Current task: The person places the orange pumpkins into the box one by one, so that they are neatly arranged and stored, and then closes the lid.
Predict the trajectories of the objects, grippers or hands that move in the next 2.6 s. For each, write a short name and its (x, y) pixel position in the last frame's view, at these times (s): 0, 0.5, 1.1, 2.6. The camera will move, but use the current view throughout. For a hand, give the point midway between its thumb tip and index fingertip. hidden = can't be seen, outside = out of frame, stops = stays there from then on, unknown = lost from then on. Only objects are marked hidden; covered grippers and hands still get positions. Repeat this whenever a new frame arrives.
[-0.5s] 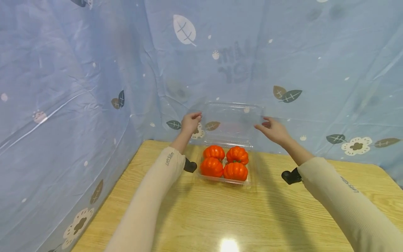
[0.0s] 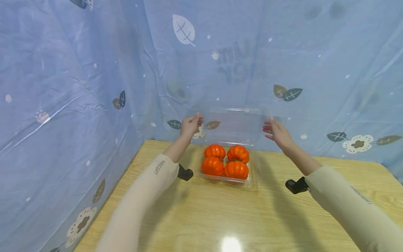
clear plastic hinged box lid: (232, 127) (230, 141) (228, 160) (228, 161)
left hand: (202, 116) (199, 138) (197, 162) (198, 175)
right hand: (271, 120) (268, 144) (262, 171) (259, 185)

